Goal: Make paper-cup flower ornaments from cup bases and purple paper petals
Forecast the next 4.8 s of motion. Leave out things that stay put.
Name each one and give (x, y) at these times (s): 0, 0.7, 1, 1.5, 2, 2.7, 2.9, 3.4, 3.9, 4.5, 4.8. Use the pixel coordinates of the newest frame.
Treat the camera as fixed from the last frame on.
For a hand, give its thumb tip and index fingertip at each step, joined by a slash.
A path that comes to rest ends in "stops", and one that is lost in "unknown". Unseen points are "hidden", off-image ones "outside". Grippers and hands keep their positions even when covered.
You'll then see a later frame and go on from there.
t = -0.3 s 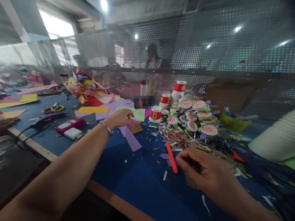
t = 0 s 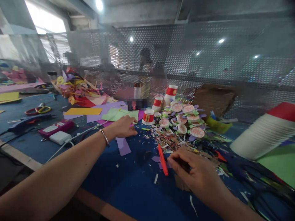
red and white paper cup: (148, 117) (149, 122) (150, 126) (151, 129) (154, 132) (158, 138) (161, 141) (167, 138) (173, 146) (170, 133) (170, 132)
dark scissors: hidden (209, 186) (209, 186) (189, 172) (198, 160) (175, 149) (176, 148) (187, 148) (197, 151) (177, 149) (171, 148)
right hand: (169, 158)/(172, 169) (194, 145)/(194, 150) (201, 152)/(205, 159) (190, 172)/(197, 177) (188, 150)/(191, 156) (175, 151)/(175, 152) (176, 150)/(173, 153) (181, 144)/(181, 145) (181, 147)/(186, 144) (180, 148)/(176, 149) (172, 152)/(167, 156)

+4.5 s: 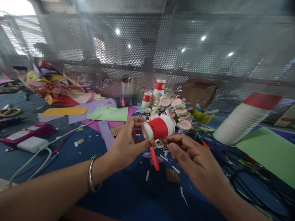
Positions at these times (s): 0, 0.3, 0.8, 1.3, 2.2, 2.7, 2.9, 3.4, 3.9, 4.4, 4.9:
red and white paper cup: (159, 128) (158, 127) (159, 126) (159, 126) (160, 124) (158, 121) (159, 122) (160, 126) (165, 134) (167, 130) (164, 133)
dark scissors: (166, 144) (160, 144) (160, 144) (160, 144) (162, 147) (170, 154) (169, 156) (167, 154) (168, 158) (173, 158) (172, 156)
left hand: (156, 140)/(145, 124) (156, 142)/(145, 128) (156, 143)/(143, 128) (157, 143)/(143, 128) (154, 142)/(145, 129) (157, 140)/(144, 127) (155, 139)/(143, 125) (153, 142)/(146, 129) (157, 148)/(151, 134) (160, 147)/(150, 133) (161, 146)/(149, 140)
right hand: (168, 143)/(165, 144) (160, 148)/(157, 152) (162, 147)/(159, 154) (163, 146)/(160, 155) (165, 147)/(161, 158) (167, 143)/(169, 161) (165, 143)/(166, 160) (163, 145)/(168, 165) (163, 144)/(166, 161) (167, 142)/(165, 158) (166, 141)/(169, 158)

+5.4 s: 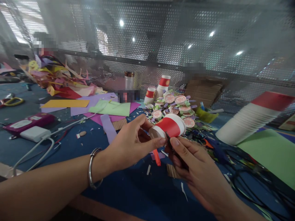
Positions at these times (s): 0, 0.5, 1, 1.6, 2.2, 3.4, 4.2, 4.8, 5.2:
dark scissors: (175, 153) (174, 153) (170, 150) (171, 149) (170, 151) (168, 147) stops
left hand: (167, 141)/(152, 134) (167, 144)/(157, 138) (161, 147)/(160, 141) (165, 133)/(156, 130) (167, 140)/(158, 134) (167, 139)/(155, 127) (165, 143)/(158, 130) (165, 141)/(153, 129) (169, 143)/(155, 128)
right hand: (170, 138)/(174, 156) (170, 139)/(171, 154) (170, 142)/(173, 159) (171, 141)/(175, 159) (170, 143)/(174, 162) (170, 142)/(170, 157) (169, 142)/(172, 159) stops

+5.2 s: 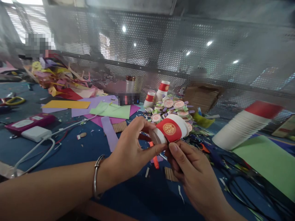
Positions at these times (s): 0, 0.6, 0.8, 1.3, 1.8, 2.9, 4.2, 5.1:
left hand: (168, 146)/(155, 132) (164, 137)/(156, 130) (165, 139)/(156, 132) (170, 146)/(160, 133) (164, 141)/(155, 130) (166, 141)/(154, 135) (163, 150)/(160, 140) (167, 141)/(154, 135)
right hand: (170, 144)/(172, 162) (171, 143)/(171, 159) (169, 144)/(170, 161) (170, 143)/(168, 157) (169, 143)/(169, 159) (170, 144)/(172, 165) stops

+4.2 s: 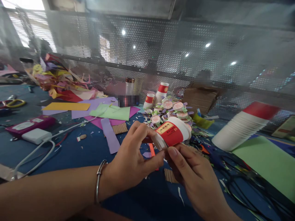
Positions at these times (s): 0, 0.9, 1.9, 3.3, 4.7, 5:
left hand: (162, 152)/(158, 141) (165, 143)/(153, 137) (163, 152)/(157, 140) (161, 153)/(158, 139) (164, 144)/(153, 136) (165, 144)/(153, 136)

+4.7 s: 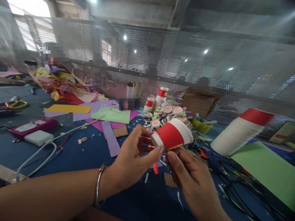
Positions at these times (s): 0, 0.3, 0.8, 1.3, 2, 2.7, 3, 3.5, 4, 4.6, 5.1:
left hand: (164, 148)/(153, 140) (165, 148)/(153, 140) (165, 154)/(158, 142) (167, 149)/(156, 137) (164, 147)/(152, 140) (164, 153)/(156, 144) (163, 151)/(157, 145) (165, 149)/(155, 139) (165, 154)/(158, 144) (163, 148)/(153, 138) (164, 156)/(161, 146)

